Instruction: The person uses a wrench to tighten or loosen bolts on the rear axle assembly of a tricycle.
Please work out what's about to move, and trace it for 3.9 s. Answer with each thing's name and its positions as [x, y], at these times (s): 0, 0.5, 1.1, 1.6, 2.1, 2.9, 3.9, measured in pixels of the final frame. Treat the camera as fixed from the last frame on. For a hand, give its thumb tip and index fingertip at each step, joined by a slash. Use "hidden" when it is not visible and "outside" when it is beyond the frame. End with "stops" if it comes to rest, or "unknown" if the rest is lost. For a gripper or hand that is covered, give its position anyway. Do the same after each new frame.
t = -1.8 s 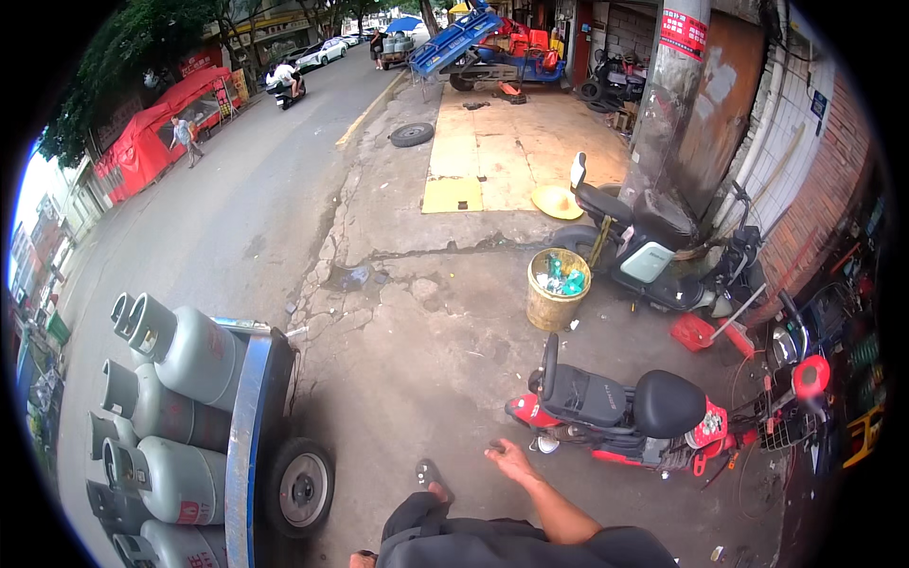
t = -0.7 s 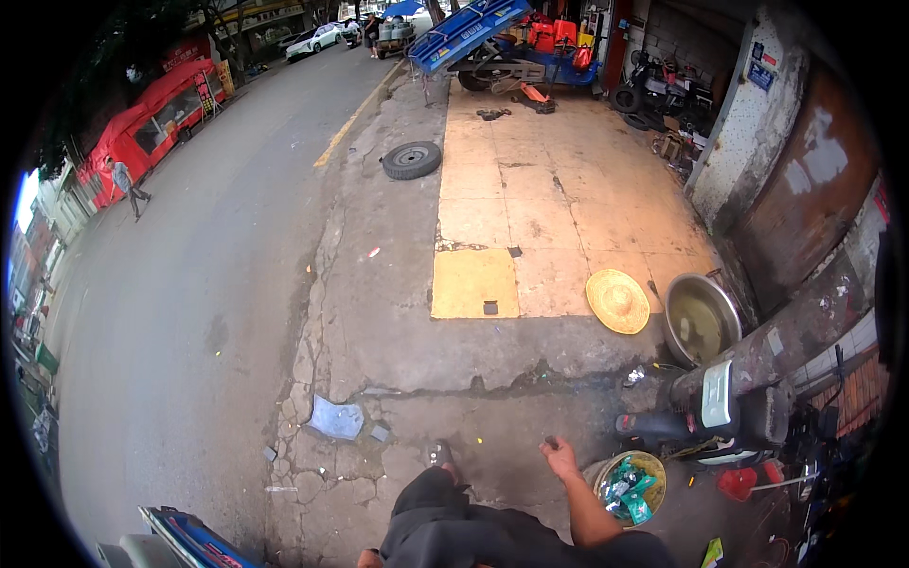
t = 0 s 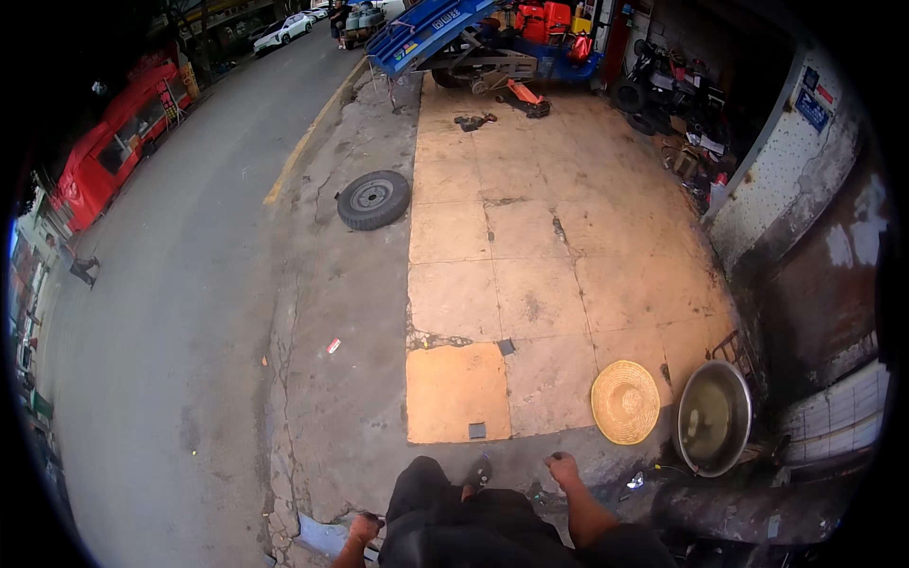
left hand: [381, 528]/[379, 526] [381, 297]/[377, 301] [437, 220]/[427, 229] [463, 117]/[457, 123] [492, 95]/[490, 99] [487, 88]/[486, 91] [456, 118]/[454, 118]
right hand: [545, 460]/[551, 458] [535, 310]/[542, 316] [554, 179]/[556, 184] [506, 124]/[506, 127] [513, 75]/[513, 79] [480, 57]/[481, 57] [478, 53]/[479, 56]

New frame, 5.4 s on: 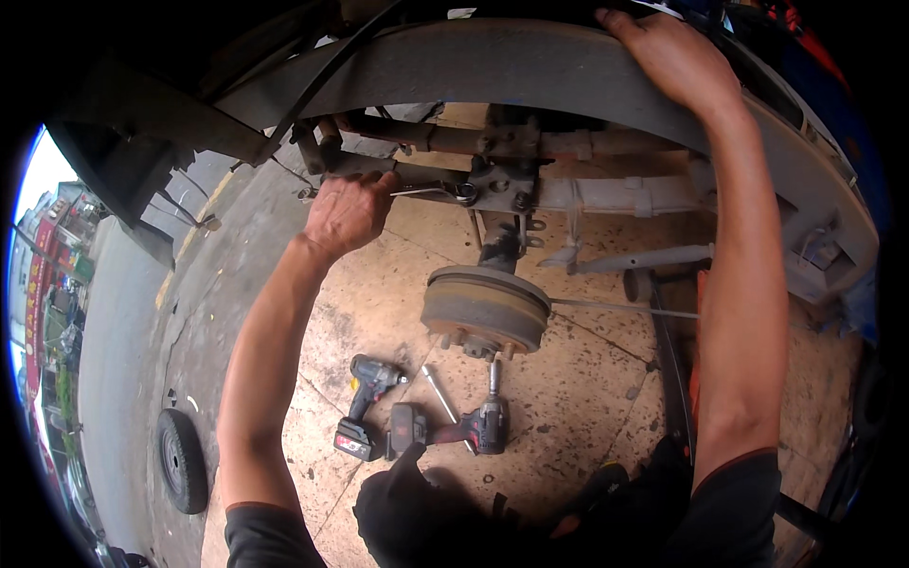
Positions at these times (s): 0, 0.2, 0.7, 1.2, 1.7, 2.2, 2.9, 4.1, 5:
silver double-ended ring wrench: [393, 192] [398, 183] [396, 193] [400, 184] [400, 184] [379, 192] [389, 230] [472, 251] [537, 224]
left hand: [381, 194]/[382, 187] [382, 181]/[389, 174] [372, 204]/[380, 193] [381, 182]/[395, 170] [384, 182]/[394, 169] [362, 190]/[351, 198] [355, 251]/[349, 261] [447, 292]/[457, 306] [571, 209]/[591, 217]
right hand: [614, 13]/[647, 53] [614, 12]/[649, 56] [613, 10]/[660, 59] [610, 10]/[656, 51] [612, 14]/[658, 50] [611, 11]/[648, 39] outside/[628, 23] [672, 75]/[691, 71] [680, 59]/[699, 50]

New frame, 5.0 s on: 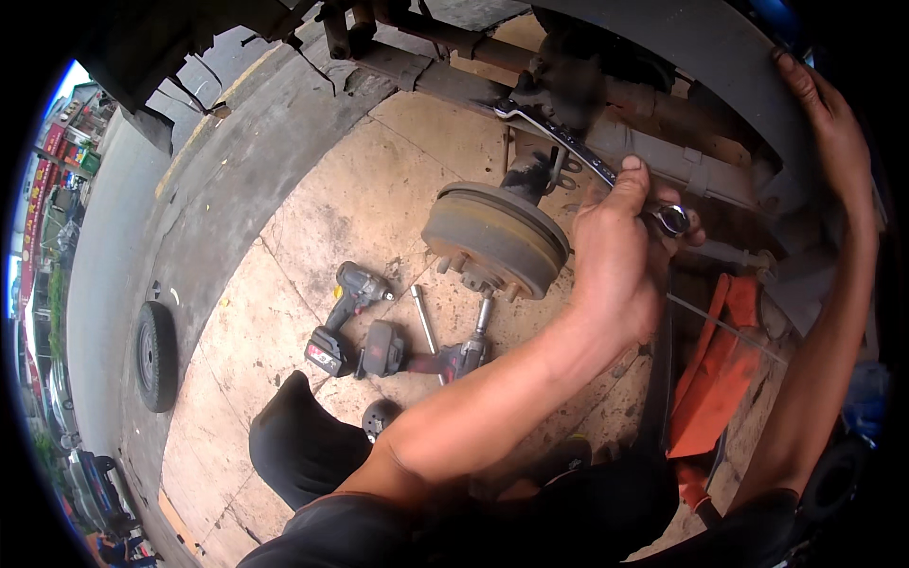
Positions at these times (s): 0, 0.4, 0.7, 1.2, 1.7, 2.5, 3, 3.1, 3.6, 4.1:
silver double-ended ring wrench: [589, 159] [593, 156] [561, 162] [385, 119] [426, 116] [434, 79] [427, 88] [423, 94] [424, 107] [421, 113]
left hand: [627, 159]/[646, 175] [634, 148]/[648, 162] [591, 202]/[593, 222] [379, 148]/[369, 150] [423, 131]/[392, 142] [402, 69]/[407, 64] [387, 81]/[398, 68] [381, 95]/[391, 85] [374, 116]/[384, 106] [400, 130]/[364, 141]

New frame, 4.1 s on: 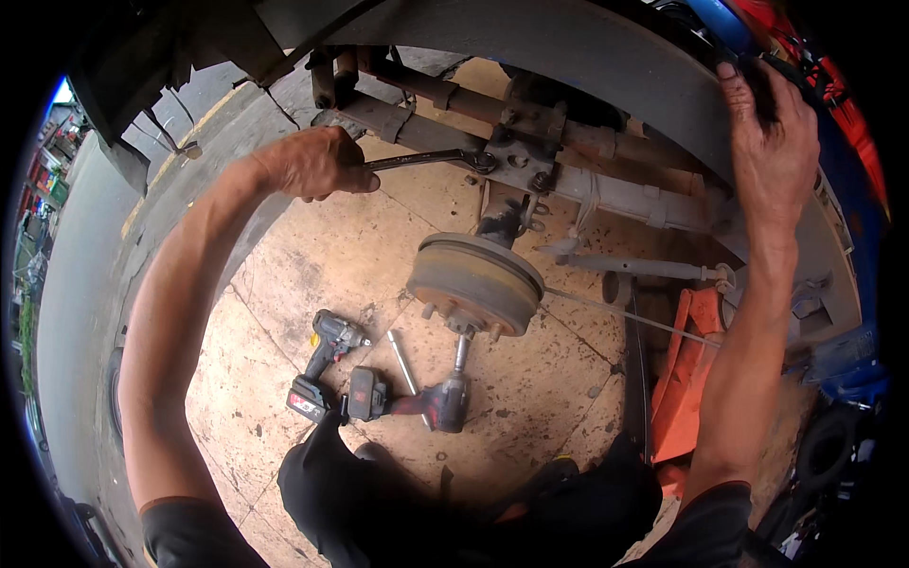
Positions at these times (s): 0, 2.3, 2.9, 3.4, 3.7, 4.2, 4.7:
silver double-ended ring wrench: [396, 162] [564, 181] [562, 191] [473, 248] [398, 191] [401, 145] [397, 135]
left hand: [377, 180]/[342, 190] [606, 180]/[612, 186] [626, 208]/[621, 211] [465, 270]/[443, 262] [403, 221]/[371, 226] [368, 145]/[360, 148] [359, 122]/[383, 110]
right hand: [717, 72]/[754, 61] [703, 92]/[734, 79] [694, 99]/[737, 107] [704, 100]/[737, 109] [717, 93]/[743, 74] [708, 95]/[742, 83] [704, 94]/[740, 85]

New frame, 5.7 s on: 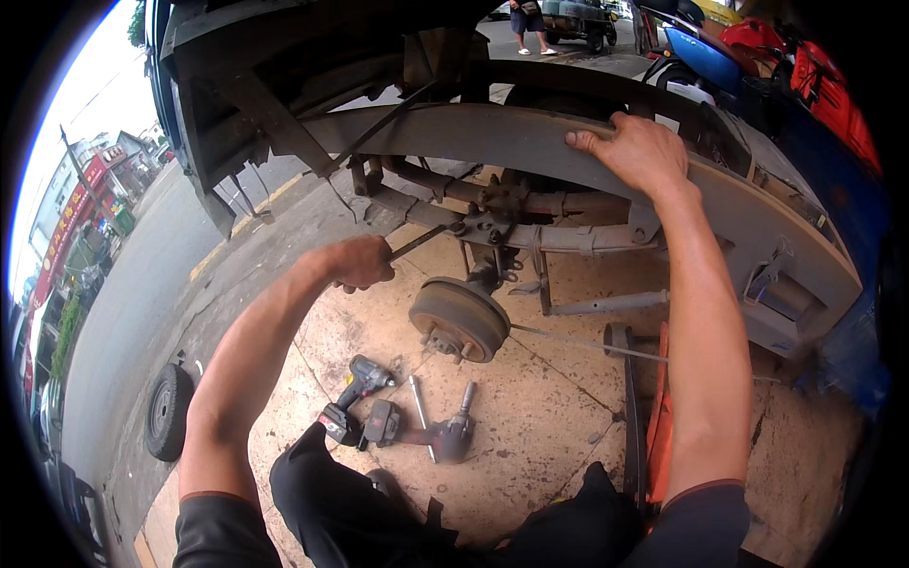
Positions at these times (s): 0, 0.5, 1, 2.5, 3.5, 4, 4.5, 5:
silver double-ended ring wrench: [406, 248] [443, 266] [520, 243] [407, 257] [410, 219] [408, 225] [410, 249] [403, 260]
left hand: [383, 273]/[375, 281] [435, 276]/[439, 283] [555, 232]/[555, 236] [395, 278]/[377, 276] [396, 209]/[394, 208] [388, 229]/[382, 229] [385, 267]/[379, 264] [391, 267]/[385, 285]
right hand: [570, 140]/[618, 139] [570, 144]/[625, 132] [579, 143]/[633, 126] [582, 143]/[640, 120] unknown

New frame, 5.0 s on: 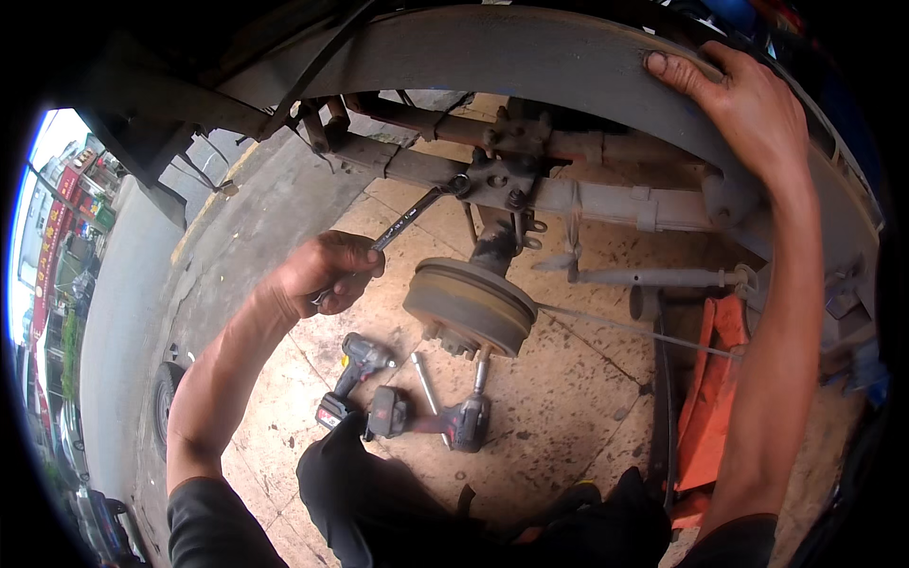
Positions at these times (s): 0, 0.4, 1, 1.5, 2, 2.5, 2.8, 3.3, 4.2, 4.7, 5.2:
silver double-ended ring wrench: [389, 236] [439, 255] [535, 199] [504, 271] [378, 228] [401, 173] [410, 169] [403, 171] [389, 217] [399, 221] [535, 205]
left hand: [373, 250]/[369, 273] [440, 272]/[447, 289] [565, 195]/[569, 201] [520, 301]/[514, 309] [385, 263]/[373, 263] [356, 179]/[372, 172] [381, 159]/[387, 156] [373, 163]/[375, 164] [345, 243]/[341, 236] [373, 241]/[375, 257] [562, 193]/[557, 194]
right hand: [653, 71]/[716, 51] [655, 71]/[717, 56] [651, 67]/[713, 53] [665, 69]/[715, 42] [470, 152]/[485, 166] [476, 164]/[493, 180] [482, 166]/[496, 181] [485, 164]/[496, 179] [662, 72]/[709, 51] [678, 65]/[735, 69] [683, 52]/[717, 49]

